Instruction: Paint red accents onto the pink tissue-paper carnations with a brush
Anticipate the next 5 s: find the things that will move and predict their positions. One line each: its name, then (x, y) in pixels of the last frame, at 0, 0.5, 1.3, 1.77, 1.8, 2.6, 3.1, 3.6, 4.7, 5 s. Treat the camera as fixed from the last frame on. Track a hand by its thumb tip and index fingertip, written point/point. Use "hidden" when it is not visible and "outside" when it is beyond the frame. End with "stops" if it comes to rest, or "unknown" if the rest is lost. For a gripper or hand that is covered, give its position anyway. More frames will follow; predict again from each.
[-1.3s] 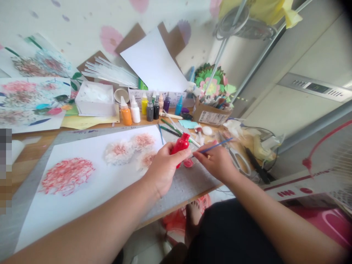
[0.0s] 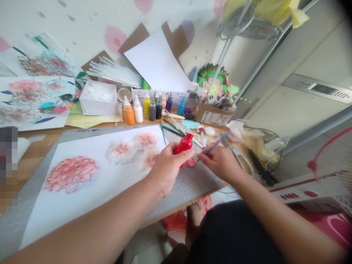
right hand: (200, 154)/(201, 161) (197, 154)/(198, 161) (198, 153)/(200, 161) (197, 153)/(198, 161) (197, 153)/(198, 161) (196, 152)/(196, 158) (196, 152)/(196, 159) (196, 151)/(197, 158) (196, 149)/(196, 155) (197, 149)/(199, 157)

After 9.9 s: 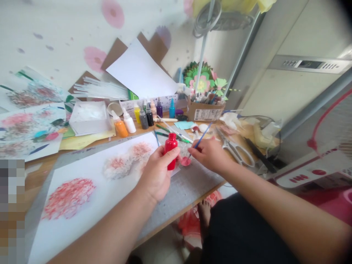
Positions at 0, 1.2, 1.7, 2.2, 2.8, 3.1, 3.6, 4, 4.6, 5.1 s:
blue-handled paintbrush: (200, 141) (207, 139) (213, 138) (213, 138) (214, 137) (215, 136) (216, 136) (217, 136) (214, 138) (214, 138)
left hand: (180, 148)/(176, 150) (179, 148)/(172, 147) (175, 157)/(173, 148) (175, 155)/(172, 150) (171, 153)/(170, 151) (170, 153)/(170, 152) stops
right hand: (189, 149)/(194, 157) (193, 145)/(198, 155) (199, 145)/(202, 153) (199, 144)/(203, 152) (201, 141)/(205, 152) (200, 141)/(206, 152) (201, 141)/(206, 152) (200, 140)/(206, 151) (199, 143)/(199, 150) (199, 143)/(199, 148)

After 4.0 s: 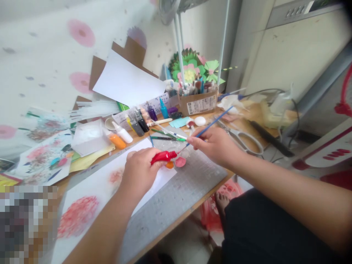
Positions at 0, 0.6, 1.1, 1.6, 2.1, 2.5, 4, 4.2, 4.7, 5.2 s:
red paint bottle: (163, 157) (163, 157) (163, 157) (164, 158) (163, 157) (162, 154) (154, 151) (147, 151) (148, 156) (142, 154)
blue-handled paintbrush: (205, 131) (203, 133) (202, 133) (202, 134) (202, 136) (204, 135) (204, 130) (194, 136) (182, 146) (188, 159)
left hand: (162, 159)/(162, 158) (163, 159)/(162, 159) (164, 159)/(162, 160) (164, 160)/(162, 159) (164, 159)/(162, 158) (164, 158)/(163, 153) (161, 155)/(161, 151) (160, 160)/(157, 152) (151, 150)/(160, 154) (147, 148)/(155, 151)
right hand: (187, 139)/(197, 150) (186, 143)/(189, 150) (187, 143)/(188, 148) (186, 146)/(186, 151) (187, 148)/(184, 151) (189, 147)/(185, 149) (193, 141)/(192, 142) (190, 147)/(188, 148) (185, 154)/(184, 155) (215, 144)/(219, 141)

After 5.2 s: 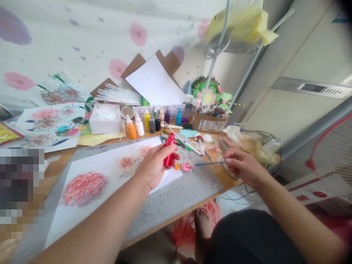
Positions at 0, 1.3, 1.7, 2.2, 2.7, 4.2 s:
red paint bottle: (169, 149) (181, 161) (184, 165) (173, 207) (140, 219) (138, 206)
blue-handled paintbrush: (210, 164) (203, 170) stops
translucent nozzle cap of the red bottle: (199, 138) (199, 138) (212, 159) (169, 245) outside (100, 227)
left hand: (176, 146)/(177, 150) (192, 161)/(190, 165) (198, 180)/(188, 180) outside outside outside/(82, 259)
right hand: (223, 160)/(224, 159) (213, 145)/(214, 143) (204, 166)/(202, 154) outside unknown

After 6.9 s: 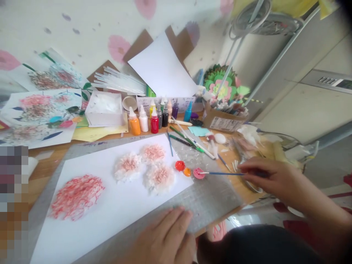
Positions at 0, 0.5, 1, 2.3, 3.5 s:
blue-handled paintbrush: (228, 174) (229, 159) (231, 161) (227, 159) (226, 159)
left hand: (184, 246)/(190, 236) (196, 207)/(199, 193) (184, 200)/(191, 183) (186, 196)/(192, 186) (184, 196)/(190, 186)
right hand: (241, 174)/(238, 170) (218, 158)/(217, 164) (221, 161)/(220, 172) (217, 158)/(219, 172) (215, 156)/(216, 168)

